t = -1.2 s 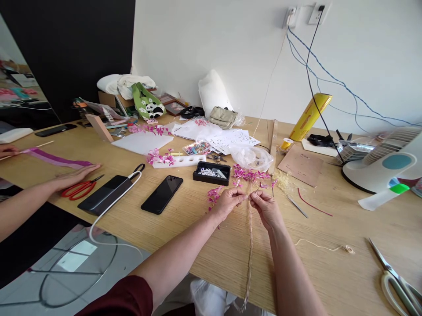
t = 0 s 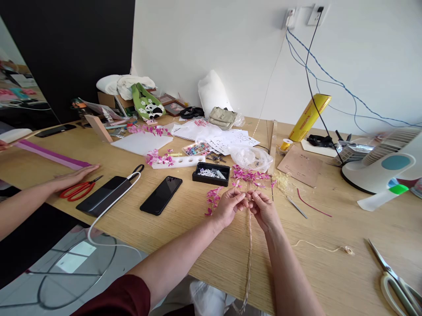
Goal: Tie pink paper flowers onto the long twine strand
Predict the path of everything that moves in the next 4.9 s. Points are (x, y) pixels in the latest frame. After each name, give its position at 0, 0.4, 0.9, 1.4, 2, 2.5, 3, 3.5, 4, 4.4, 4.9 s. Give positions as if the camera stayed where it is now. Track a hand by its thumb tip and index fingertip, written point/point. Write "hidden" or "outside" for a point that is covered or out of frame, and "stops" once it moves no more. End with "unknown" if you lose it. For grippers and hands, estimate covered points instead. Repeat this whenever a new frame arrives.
right hand: (253, 193)/(250, 194) (252, 194)/(255, 200) (250, 195)/(254, 197) (252, 194)/(254, 199) (245, 194)/(245, 200) (243, 196)/(246, 198) (244, 196)/(247, 200) (242, 198)/(243, 201) (244, 197)/(248, 201) (243, 197)/(242, 203) (244, 198)/(248, 201)

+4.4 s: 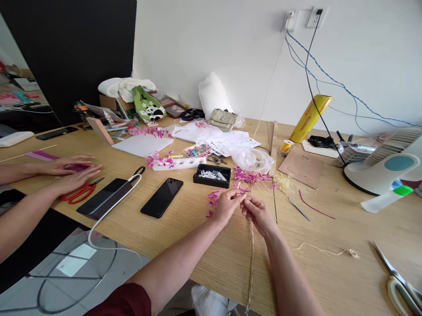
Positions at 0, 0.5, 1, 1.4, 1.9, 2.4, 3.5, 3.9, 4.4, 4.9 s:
left hand: (246, 194)/(247, 198) (248, 195)/(248, 195) (246, 195)/(246, 196) (246, 194)/(244, 198) (239, 190)/(238, 193) (239, 188)/(237, 193) (247, 197)/(251, 198) (246, 195)/(247, 199) (244, 194)/(245, 197) (245, 194)/(245, 201)
right hand: (244, 199)/(243, 205) (246, 200)/(250, 204) (250, 197)/(249, 200) (251, 198)/(253, 201) (250, 199)/(250, 200) (248, 201)/(253, 202) (250, 198)/(249, 201) (247, 199)/(246, 204) stops

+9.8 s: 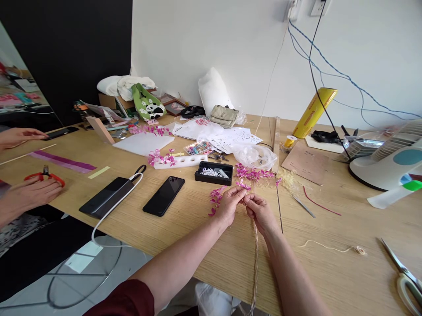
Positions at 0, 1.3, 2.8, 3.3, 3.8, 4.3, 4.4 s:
right hand: (245, 197)/(245, 201) (245, 197)/(245, 202) (253, 195)/(256, 190) (255, 194)/(255, 196) (254, 194)/(254, 195) (254, 194)/(253, 191) (255, 194)/(254, 190)

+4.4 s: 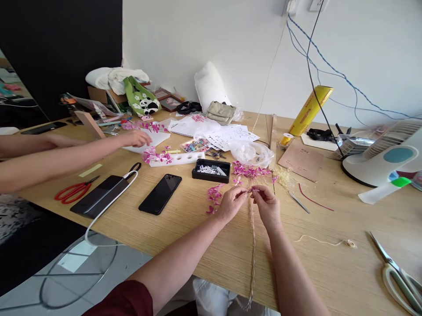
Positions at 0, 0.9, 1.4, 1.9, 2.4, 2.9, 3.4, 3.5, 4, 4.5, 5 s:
left hand: (248, 194)/(251, 193) (247, 191)/(248, 188) (249, 192)/(248, 193) (240, 185)/(240, 187) (240, 185)/(239, 185) (245, 187)/(247, 187) (246, 190)/(248, 190) (245, 190)/(248, 191) (248, 191)/(247, 192) (247, 191)/(244, 193) (246, 191)/(243, 194)
right hand: (253, 192)/(252, 188) (251, 191)/(250, 194) (246, 193)/(246, 197) (247, 194)/(248, 198) (255, 193)/(253, 192) (248, 193)/(249, 197) stops

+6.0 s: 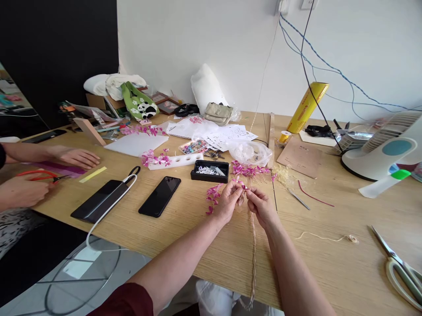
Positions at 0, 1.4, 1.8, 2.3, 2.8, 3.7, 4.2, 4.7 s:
left hand: (243, 187)/(240, 190) (242, 186)/(240, 190) (244, 189)/(242, 191) (248, 193)/(247, 198) (243, 189)/(242, 193) (246, 190)/(248, 191) (244, 189)/(246, 190) (243, 188)/(245, 188)

